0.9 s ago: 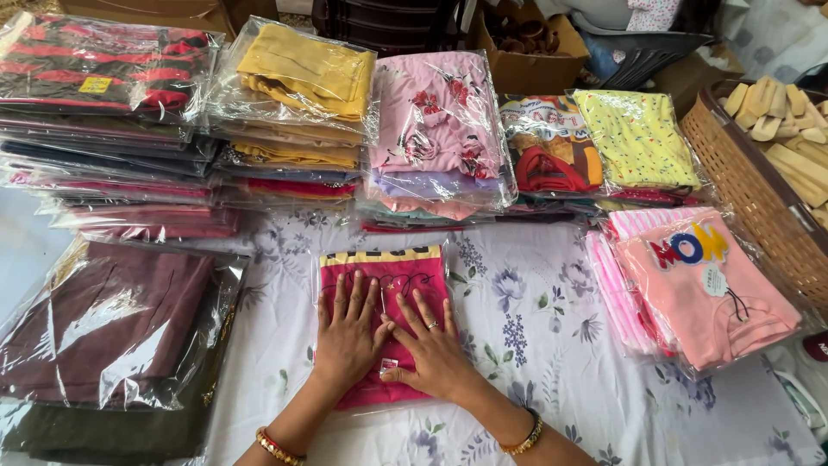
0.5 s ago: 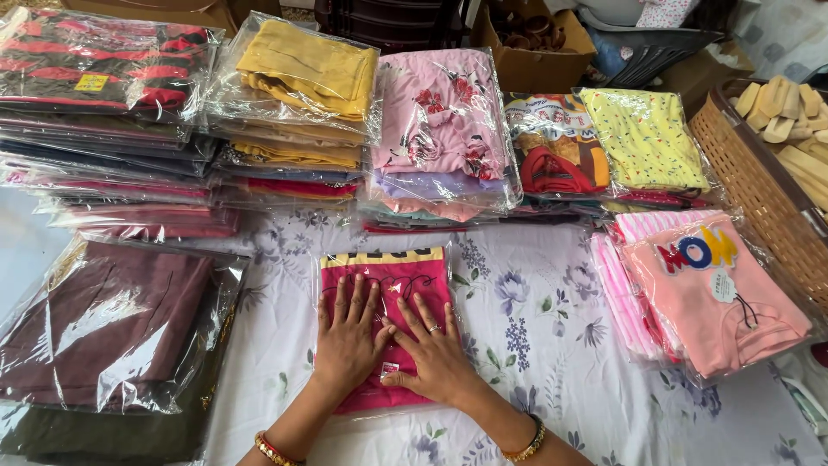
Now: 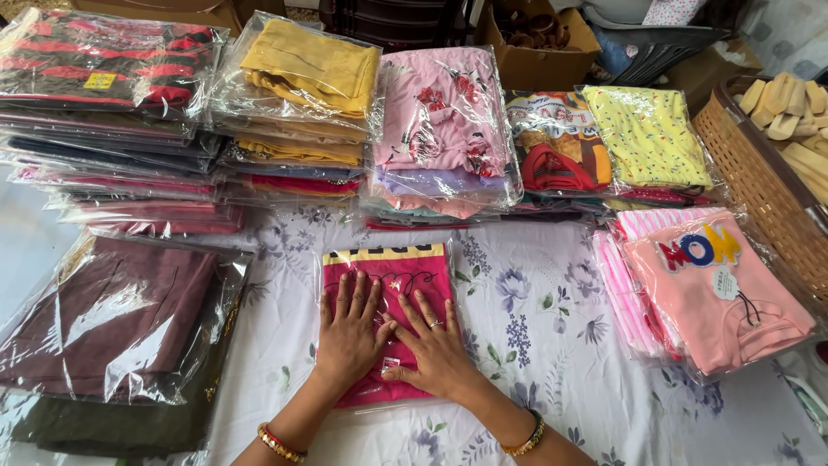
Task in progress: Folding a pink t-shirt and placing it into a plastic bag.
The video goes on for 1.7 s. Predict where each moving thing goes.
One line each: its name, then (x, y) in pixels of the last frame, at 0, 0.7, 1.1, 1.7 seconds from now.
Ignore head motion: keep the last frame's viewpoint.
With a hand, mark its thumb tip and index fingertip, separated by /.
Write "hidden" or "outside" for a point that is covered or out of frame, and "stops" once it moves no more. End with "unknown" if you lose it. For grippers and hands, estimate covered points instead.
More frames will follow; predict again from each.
left hand: (394, 322)/(375, 279) (392, 324)/(375, 282) (359, 331)/(344, 290) (327, 366)/(309, 325)
right hand: (383, 376)/(386, 316) (382, 380)/(387, 321) (435, 364)/(439, 321) (466, 386)/(474, 334)

